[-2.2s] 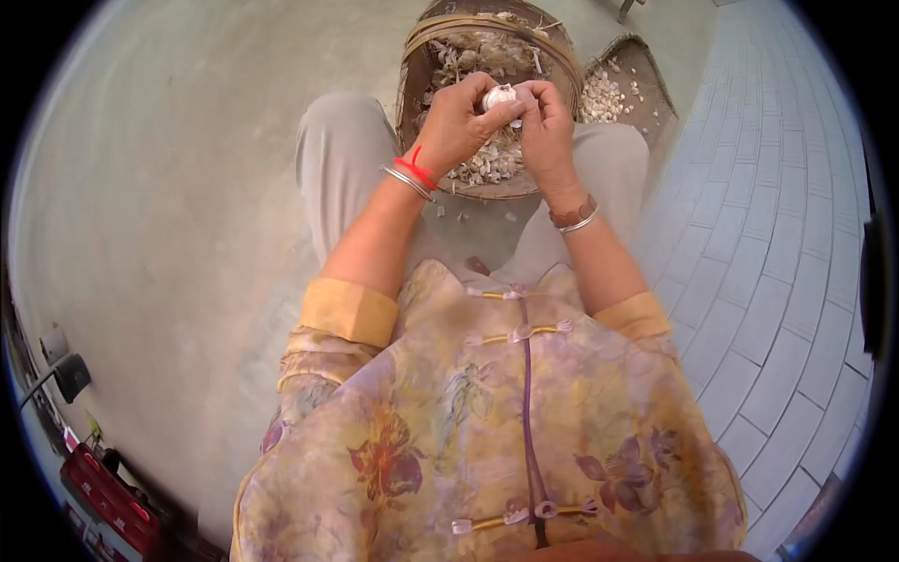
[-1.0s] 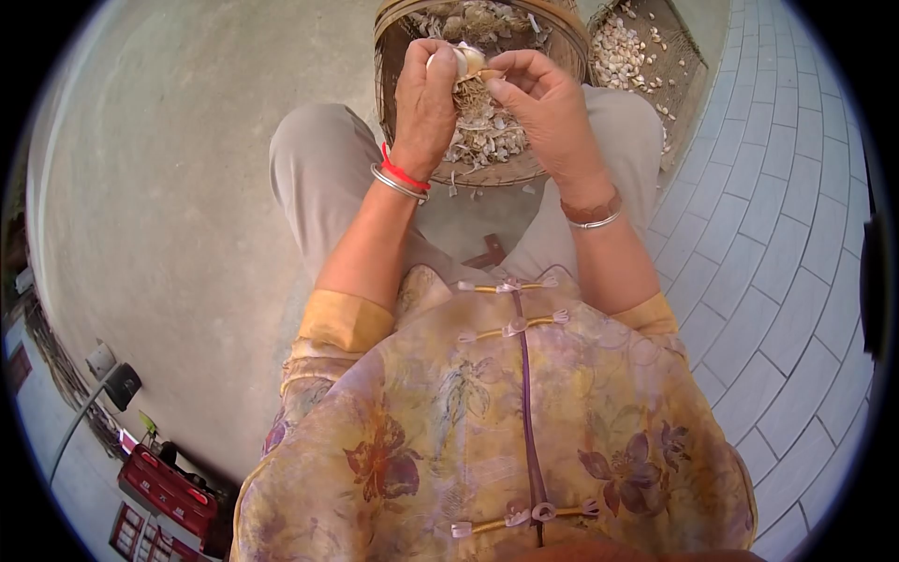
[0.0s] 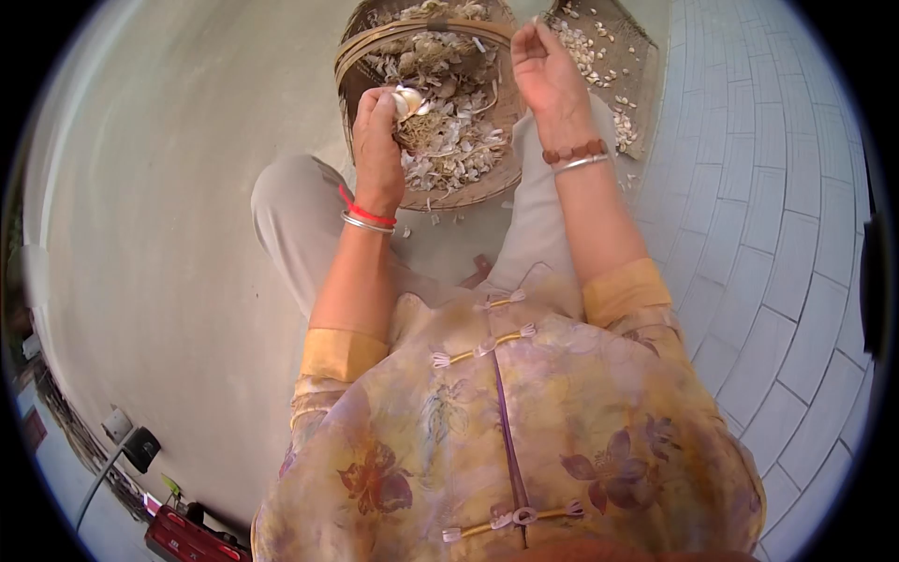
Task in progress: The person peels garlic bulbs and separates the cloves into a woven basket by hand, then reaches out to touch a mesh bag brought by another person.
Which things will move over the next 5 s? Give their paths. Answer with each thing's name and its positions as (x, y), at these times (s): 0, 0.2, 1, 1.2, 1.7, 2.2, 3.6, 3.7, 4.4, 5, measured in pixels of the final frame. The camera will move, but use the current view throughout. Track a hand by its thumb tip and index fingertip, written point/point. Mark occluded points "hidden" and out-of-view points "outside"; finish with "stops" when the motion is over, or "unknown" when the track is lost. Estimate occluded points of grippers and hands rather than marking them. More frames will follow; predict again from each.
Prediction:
garlic bulb: (407, 103) (401, 107) (403, 105) (400, 110) (395, 103) (398, 111) (399, 124) stops
left hand: (383, 95)/(402, 96) (384, 94)/(402, 94) (388, 97)/(395, 105) (382, 99)/(394, 110) (358, 94)/(386, 92) (390, 94)/(401, 106) (411, 117)/(410, 126) (403, 101)/(408, 111) (382, 92)/(413, 100) (388, 98)/(410, 107)
right hand: (545, 22)/(535, 18) (567, 8)/(547, 3) (411, 85)/(397, 92) (413, 83)/(397, 96) (421, 81)/(401, 90) (411, 98)/(401, 86) (431, 74)/(422, 69) (420, 82)/(415, 80) (437, 70)/(417, 70) (434, 79)/(419, 79)

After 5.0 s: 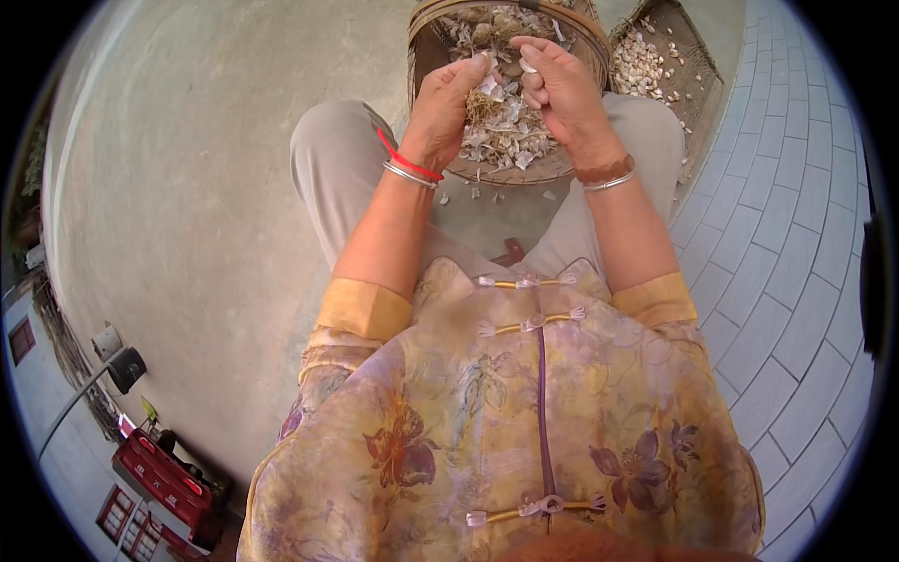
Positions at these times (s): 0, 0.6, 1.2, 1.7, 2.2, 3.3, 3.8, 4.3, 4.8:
garlic bulb: (485, 81) (472, 85) (496, 78) (496, 80) (481, 76) (476, 89) (473, 89) (471, 89) (457, 83)
left hand: (479, 57)/(499, 71) (445, 61)/(469, 72) (479, 68)/(505, 73) (477, 69)/(486, 59) (468, 69)/(473, 83) (459, 74)/(474, 81) (459, 66)/(477, 78) (464, 71)/(477, 80) (447, 68)/(459, 77)
right hand: (528, 51)/(511, 47) (592, 35)/(584, 39) (665, 12)/(647, 9) (507, 66)/(499, 68) (485, 67)/(490, 68) (495, 83)/(485, 75) (498, 77)/(484, 75) (505, 80)/(496, 77) (511, 83)/(503, 84)

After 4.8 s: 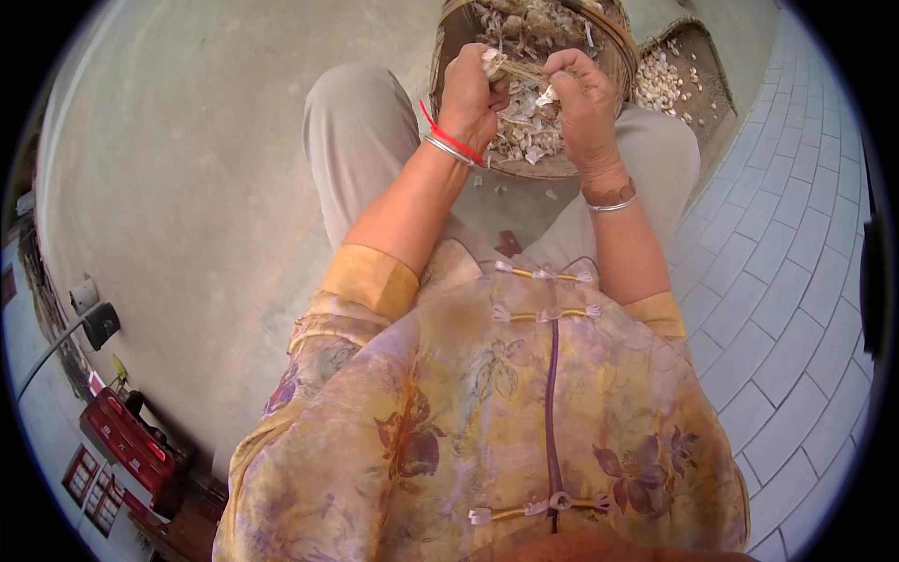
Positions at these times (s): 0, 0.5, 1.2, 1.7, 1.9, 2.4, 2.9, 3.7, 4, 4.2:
garlic bulb: (496, 65) (482, 59) (532, 75) (528, 76) (529, 72) (542, 77) (541, 74) (543, 81) (537, 82) (539, 87)
left hand: (487, 48)/(498, 59) (468, 41)/(479, 61) (543, 83)/(529, 72) (515, 58)/(510, 61) (509, 58)/(504, 63) (509, 57)/(506, 47) (544, 72)/(547, 67) (545, 81)/(546, 69) (546, 83)/(537, 70) (554, 89)/(541, 78)
right hand: (552, 74)/(543, 74) (573, 64)/(571, 59) (548, 63)/(522, 65) (547, 62)/(518, 65) (551, 59)/(530, 69) (562, 56)/(537, 72) (556, 61)/(542, 75) (556, 75)/(542, 81) (551, 78)/(530, 72) (544, 81)/(529, 72)

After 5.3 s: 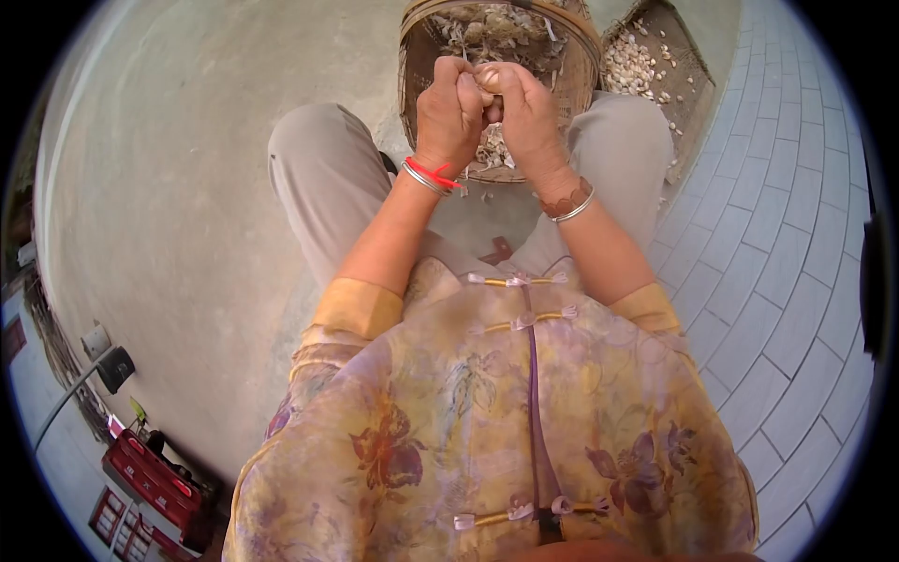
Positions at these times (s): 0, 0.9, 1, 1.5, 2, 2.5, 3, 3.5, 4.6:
garlic bulb: (485, 84) (483, 85) (482, 86) (467, 84) (462, 84) (466, 85) (484, 93) (488, 99) (481, 88)
left hand: (473, 76)/(473, 75) (474, 73)/(489, 98) (473, 72)/(491, 99) (455, 68)/(474, 90) (461, 70)/(470, 87) (460, 71)/(470, 86) (478, 78)/(482, 90) (481, 77)/(482, 94) (472, 76)/(475, 90)
right hand: (509, 70)/(483, 73) (496, 76)/(485, 74) (494, 79)/(483, 77) (503, 71)/(493, 63) (532, 60)/(524, 57) (695, 93)/(681, 75) (663, 35)/(653, 32) (498, 88)/(492, 99) (507, 94)/(497, 86)

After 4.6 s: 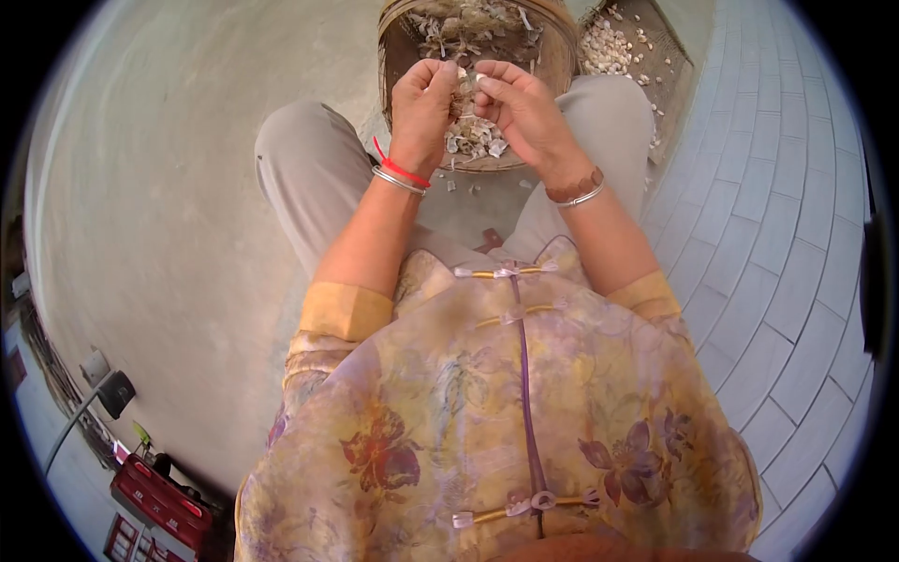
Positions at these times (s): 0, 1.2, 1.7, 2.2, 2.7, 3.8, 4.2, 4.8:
garlic bulb: (461, 74) (477, 91) (473, 92) (483, 86) (488, 91) (494, 76) (493, 82) (482, 96)
left hand: (451, 63)/(455, 77) (474, 86)/(474, 77) (485, 93)/(479, 83) (487, 86)/(475, 97) (490, 83)/(487, 96) (487, 77)/(480, 83) (500, 91)/(492, 84) (485, 98)/(486, 90)
right hand: (486, 78)/(476, 71) (692, 177)/(688, 167) (481, 82)/(474, 78) (491, 84)/(482, 83) (499, 84)/(486, 81) (525, 74)/(506, 76) (513, 79)/(497, 80) (490, 96)/(490, 89)

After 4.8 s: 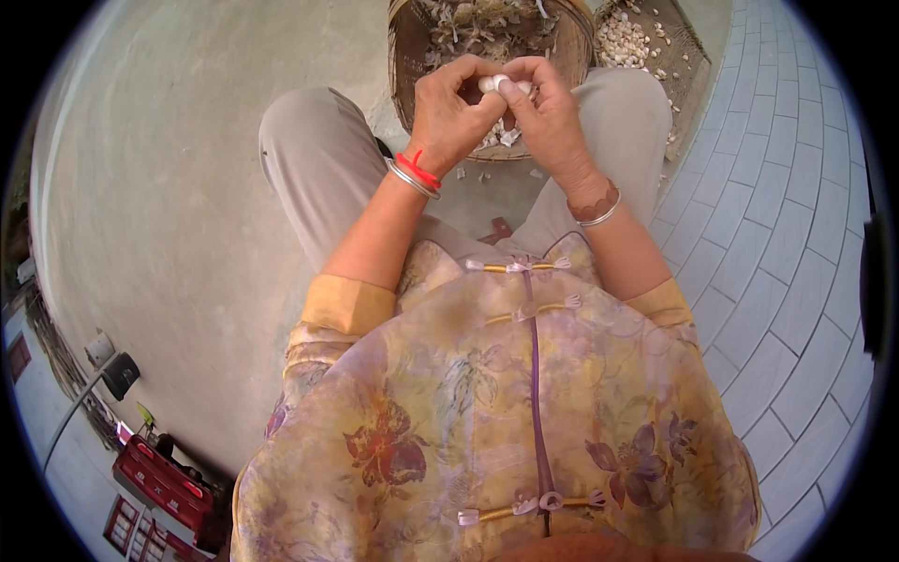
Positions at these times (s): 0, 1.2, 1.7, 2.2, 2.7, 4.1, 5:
garlic bulb: (494, 84) (511, 72) (508, 82) hidden hidden hidden hidden
left hand: (497, 86)/(499, 78) (506, 77)/(497, 85) (520, 92)/(509, 96) (454, 25)/(466, 34) outside outside/(492, 5) outside
right hand: (502, 84)/(503, 77) (513, 72)/(505, 74) (529, 68)/(515, 76) (706, 375)/(745, 349) (647, 362)/(672, 351) outside (483, 13)/(486, 2)

